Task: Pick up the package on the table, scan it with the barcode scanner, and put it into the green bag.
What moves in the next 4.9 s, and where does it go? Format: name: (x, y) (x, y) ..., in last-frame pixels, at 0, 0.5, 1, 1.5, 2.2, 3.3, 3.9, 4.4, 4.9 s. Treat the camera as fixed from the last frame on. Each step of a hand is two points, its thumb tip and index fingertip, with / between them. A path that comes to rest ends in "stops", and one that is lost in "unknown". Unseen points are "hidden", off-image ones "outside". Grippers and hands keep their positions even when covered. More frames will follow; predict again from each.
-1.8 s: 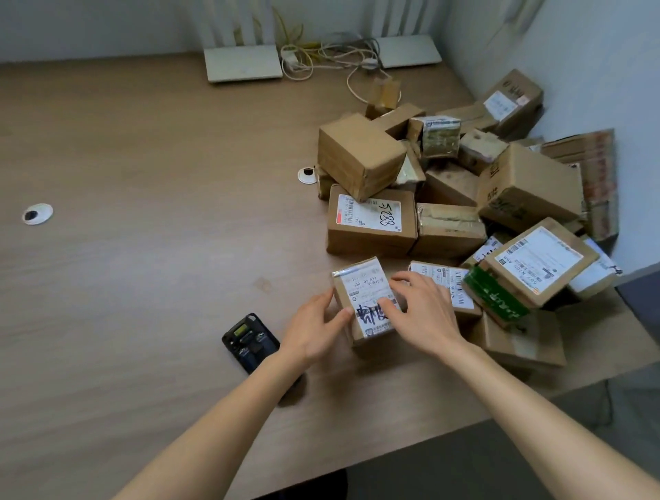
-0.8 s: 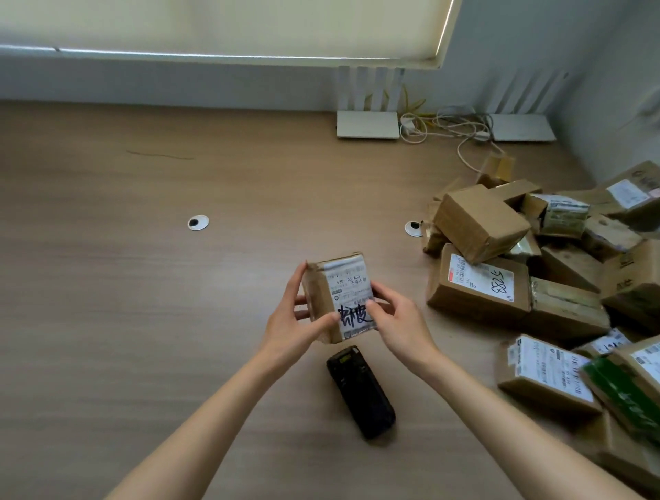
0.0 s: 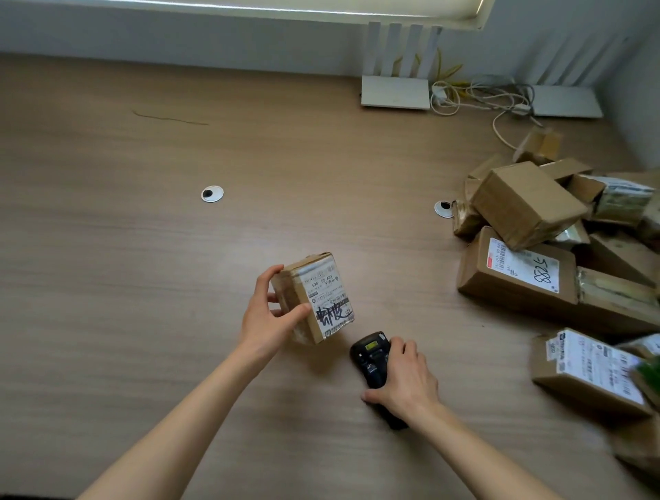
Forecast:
black handheld barcode scanner: (382, 376) (392, 333) (440, 265) hidden hidden hidden hidden outside hidden
small box with black-scribbled white label: (313, 298) (308, 276) (226, 165) outside outside hidden outside outside outside
left hand: (309, 307)/(287, 267) (300, 284)/(275, 239) (164, 173)/(53, 17) unknown
right hand: (361, 397)/(391, 349) (375, 357)/(389, 306) (378, 297)/(413, 226) unknown

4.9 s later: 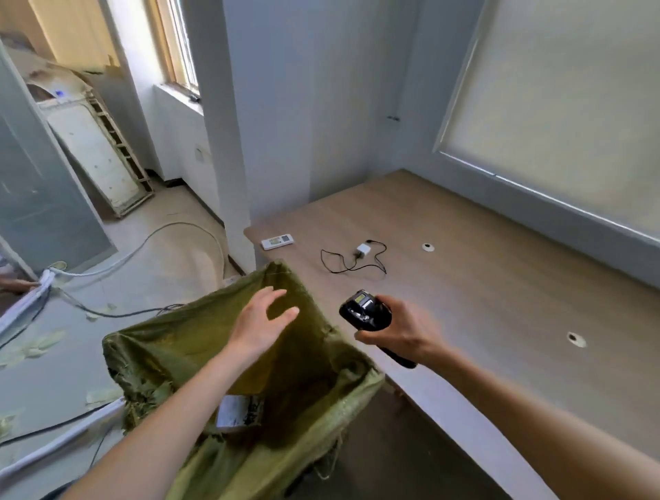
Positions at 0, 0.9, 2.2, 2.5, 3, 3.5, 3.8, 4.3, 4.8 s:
black handheld barcode scanner: (377, 326) hidden outside outside outside outside outside outside hidden
left hand: (297, 306)/(287, 289) outside outside outside outside outside outside outside outside

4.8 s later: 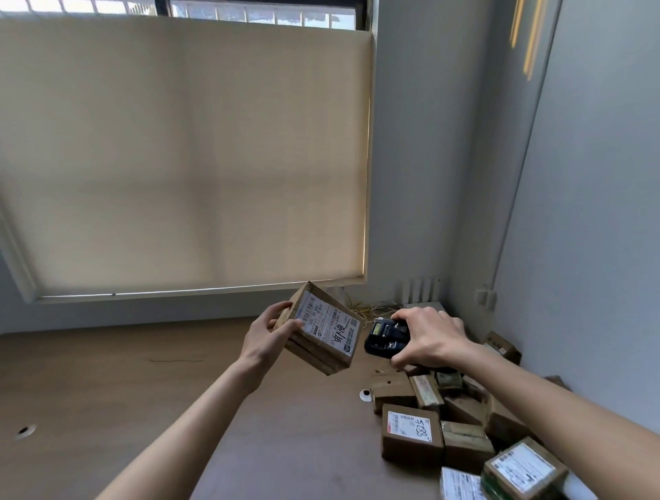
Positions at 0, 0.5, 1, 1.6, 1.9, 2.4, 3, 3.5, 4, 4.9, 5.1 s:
black handheld barcode scanner: (397, 343) (315, 364) outside hidden outside outside outside outside outside (441, 435) (436, 443)
brown cardboard box with label on one face: (321, 328) (252, 338) outside hidden outside outside stops
left hand: (301, 321)/(297, 303) (226, 352)/(211, 328) outside unknown
right hand: (388, 360)/(390, 317) (290, 382)/(301, 340) outside unknown

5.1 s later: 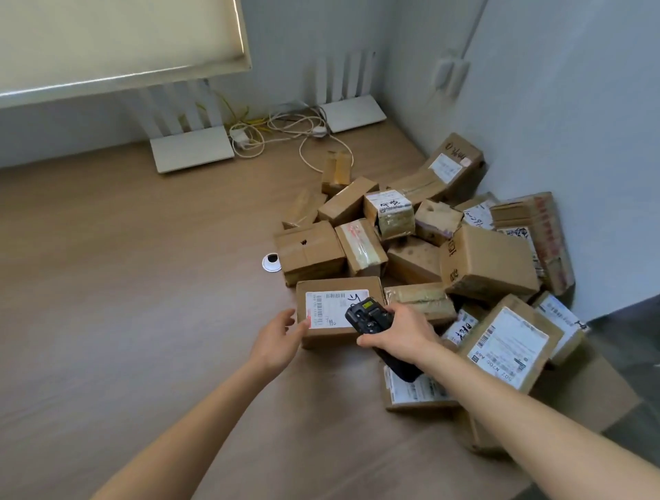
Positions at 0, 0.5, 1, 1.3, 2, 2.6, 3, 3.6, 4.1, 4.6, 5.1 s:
black handheld barcode scanner: (383, 337) (364, 331) (151, 472) hidden hidden hidden hidden hidden hidden hidden hidden
cardboard box marked 5288: (339, 310) (318, 304) outside hidden hidden hidden hidden hidden hidden hidden hidden
left hand: (307, 317)/(292, 308) (284, 308)/(275, 298) outside unknown
right hand: (353, 340)/(379, 316) (333, 334)/(360, 299) outside/(113, 373) unknown

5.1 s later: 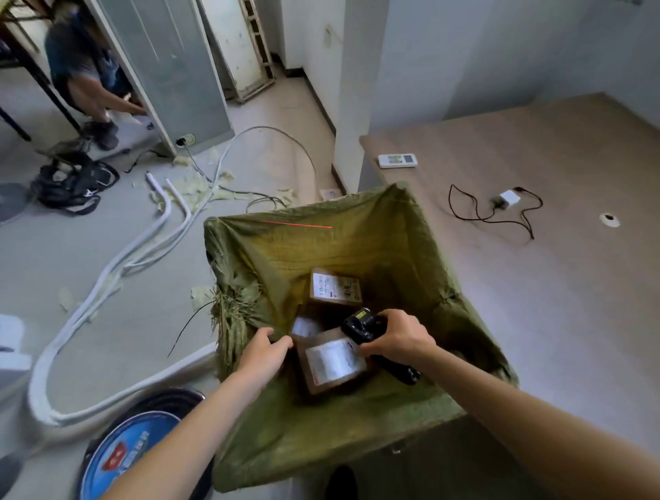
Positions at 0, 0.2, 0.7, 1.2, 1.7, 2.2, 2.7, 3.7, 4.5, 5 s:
black handheld barcode scanner: (378, 343) (393, 329) outside hidden hidden hidden hidden hidden hidden hidden
left hand: (290, 341)/(276, 331) (294, 316)/(284, 304) (552, 285)/(528, 238) unknown
right hand: (354, 351)/(373, 318) (362, 338)/(383, 303) outside unknown

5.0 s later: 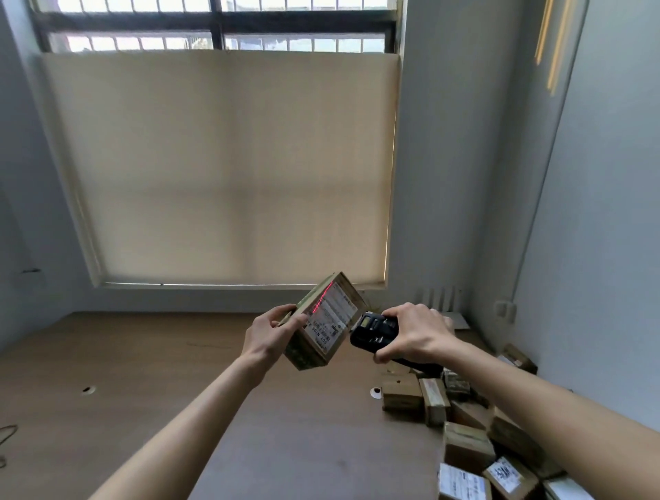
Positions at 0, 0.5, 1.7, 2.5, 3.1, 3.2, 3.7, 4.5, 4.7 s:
black handheld barcode scanner: (390, 340) (385, 340) outside outside outside outside outside (279, 479) (416, 494)
cardboard box with green tape: (323, 321) (320, 320) outside outside outside outside outside hidden hidden
left hand: (304, 314)/(299, 305) (301, 313)/(297, 305) outside outside outside outside outside (180, 432)/(191, 399) (289, 433)/(289, 402)
right hand: (371, 355)/(379, 321) (364, 354)/(372, 321) outside outside outside outside outside (232, 485)/(278, 450) (368, 487)/(412, 461)

